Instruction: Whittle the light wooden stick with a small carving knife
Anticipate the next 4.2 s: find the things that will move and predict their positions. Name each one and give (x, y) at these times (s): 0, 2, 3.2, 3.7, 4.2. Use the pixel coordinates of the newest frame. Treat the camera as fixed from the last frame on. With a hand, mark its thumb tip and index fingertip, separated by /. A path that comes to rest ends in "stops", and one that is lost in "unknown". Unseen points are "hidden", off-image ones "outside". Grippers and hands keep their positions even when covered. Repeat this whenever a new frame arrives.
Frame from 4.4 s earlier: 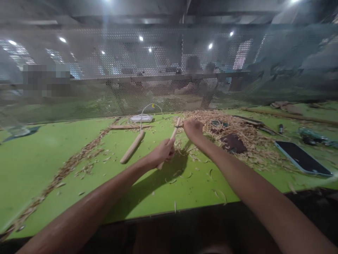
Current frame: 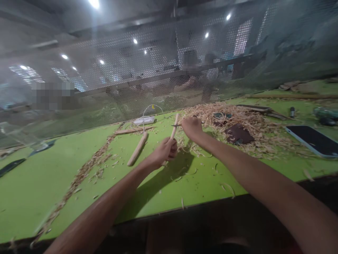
light wooden stick: (172, 138) (171, 138) (170, 135) (172, 135) (179, 139)
small carving knife: (180, 125) hidden (174, 129) (177, 126) (197, 114)
left hand: (178, 142)/(173, 145) (177, 141)/(173, 145) (178, 133)/(171, 140) (178, 137)/(171, 143) (183, 140)/(177, 151)

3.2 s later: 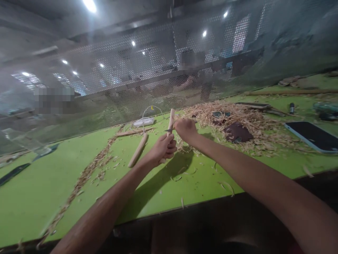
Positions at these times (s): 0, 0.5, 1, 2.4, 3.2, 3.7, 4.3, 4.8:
light wooden stick: (169, 135) (171, 135) (177, 138) (175, 140) (173, 140) (168, 143) (167, 143) (171, 143)
small carving knife: (173, 129) (176, 126) (196, 113) (184, 121) (190, 113) (175, 128) (174, 129) (193, 113)
left hand: (177, 133)/(170, 140) (177, 137)/(170, 143) (182, 140)/(176, 150) (181, 138)/(174, 147) (179, 138)/(179, 150) (177, 135)/(173, 142) (176, 131)/(170, 139) (179, 137)/(179, 146)
right hand: (178, 125)/(178, 127) (181, 123)/(182, 126) (198, 112)/(201, 115) (187, 122)/(187, 123) (186, 116)/(186, 121) (177, 128)/(179, 129) (178, 126)/(179, 129) (195, 113)/(198, 116)

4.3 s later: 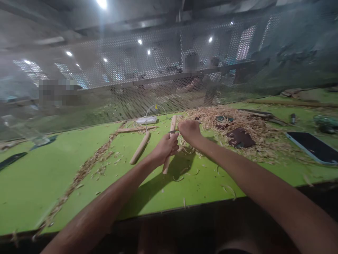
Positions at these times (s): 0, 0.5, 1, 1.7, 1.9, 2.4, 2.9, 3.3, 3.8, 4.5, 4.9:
light wooden stick: (171, 143) (174, 144) (177, 147) (175, 160) (175, 159) (175, 159) (176, 160) (174, 158) (174, 159) (174, 157) (172, 155)
small carving knife: (177, 131) (197, 116) (191, 122) (182, 131) (179, 136) (181, 135) (197, 118) (180, 135) (181, 134) (183, 131) (179, 138)
left hand: (181, 132)/(174, 139) (184, 139)/(182, 147) (179, 139)/(185, 141) (182, 137)/(180, 152) (180, 136)/(179, 150) (182, 137)/(178, 146) (185, 140)/(182, 154) (178, 137)/(179, 149) (179, 136)/(179, 149) (180, 137)/(178, 150) (182, 140)/(177, 146)
right hand: (181, 127)/(182, 131) (198, 116)/(202, 120) unknown

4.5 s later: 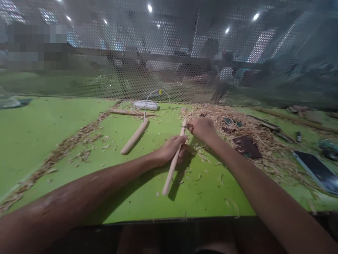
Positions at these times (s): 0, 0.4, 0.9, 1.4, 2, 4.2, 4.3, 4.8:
light wooden stick: (176, 157) (173, 153) (175, 152) (176, 158) (178, 152) (179, 150) (179, 150) (178, 148)
small carving knife: (188, 127) (182, 134) (184, 132) (202, 119) (201, 115) (199, 116) (195, 119) (186, 134)
left hand: (187, 135)/(182, 149) (188, 138)/(181, 144) (189, 143)/(182, 141) (192, 148)/(186, 145) (193, 146)/(185, 151) (190, 144)/(182, 152) (190, 143)/(182, 152) (189, 143)/(182, 147)
right hand: (190, 126)/(191, 129) (185, 132)/(186, 134) (187, 129)/(187, 131) (201, 119)/(202, 124) (188, 112)/(188, 121) (199, 115)/(200, 121) (196, 119)/(197, 125) (192, 127)/(192, 132)

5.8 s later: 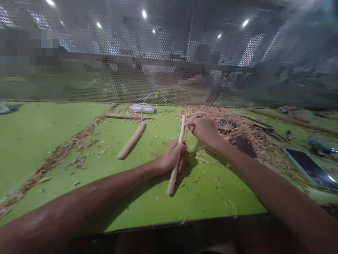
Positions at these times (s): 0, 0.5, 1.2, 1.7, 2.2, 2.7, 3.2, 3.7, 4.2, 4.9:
light wooden stick: (178, 155) (178, 153) (182, 161) (179, 157) (177, 155) (175, 151) stops
small carving knife: (191, 126) (185, 137) (196, 112) (192, 131) (190, 132) (189, 137) (189, 136) (190, 140) (191, 139) (188, 138)
left hand: (189, 146)/(182, 156) (188, 146)/(182, 152) (193, 153)/(187, 161) (190, 147)/(185, 156) (190, 143)/(183, 153) (188, 141)/(183, 147) (188, 142)/(183, 146) (189, 141)/(183, 147) (188, 141)/(180, 150) (186, 136)/(181, 149)
right hand: (193, 125)/(193, 131) (188, 129)/(187, 133) (197, 112)/(199, 115) (188, 131)/(191, 136) (193, 131)/(192, 133) (192, 134)/(190, 137) (191, 132)/(192, 137) (191, 140)/(192, 143) (194, 138)/(195, 142) (188, 134)/(189, 137)

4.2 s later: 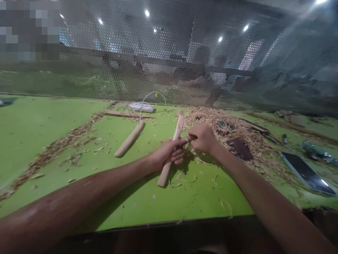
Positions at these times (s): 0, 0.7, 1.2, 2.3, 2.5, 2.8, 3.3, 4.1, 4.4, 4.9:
light wooden stick: (172, 151) (171, 151) (171, 152) (172, 153) (172, 153) (171, 152) (171, 152) (174, 151) (174, 152) (176, 158)
small carving knife: (189, 139) (186, 138) (189, 140) (193, 130) (191, 128) (188, 128) (184, 134) (185, 132) (186, 132) (204, 115)
left hand: (186, 141)/(178, 149) (184, 136)/(179, 149) (185, 140)/(180, 148) (190, 148)/(184, 152) (188, 145)/(181, 153) (184, 139)/(185, 151) (186, 142)/(181, 151) (190, 145)/(180, 152) (190, 146)/(179, 152) (192, 152)/(185, 158)
right hand: (192, 138)/(193, 142) (187, 134)/(188, 137) (189, 131)/(190, 135) (189, 127)/(191, 137) (190, 128)/(192, 135) (186, 128)/(187, 134) (184, 133)/(185, 138) (191, 126)/(190, 129) (190, 124)/(190, 129) (201, 115)/(202, 123)

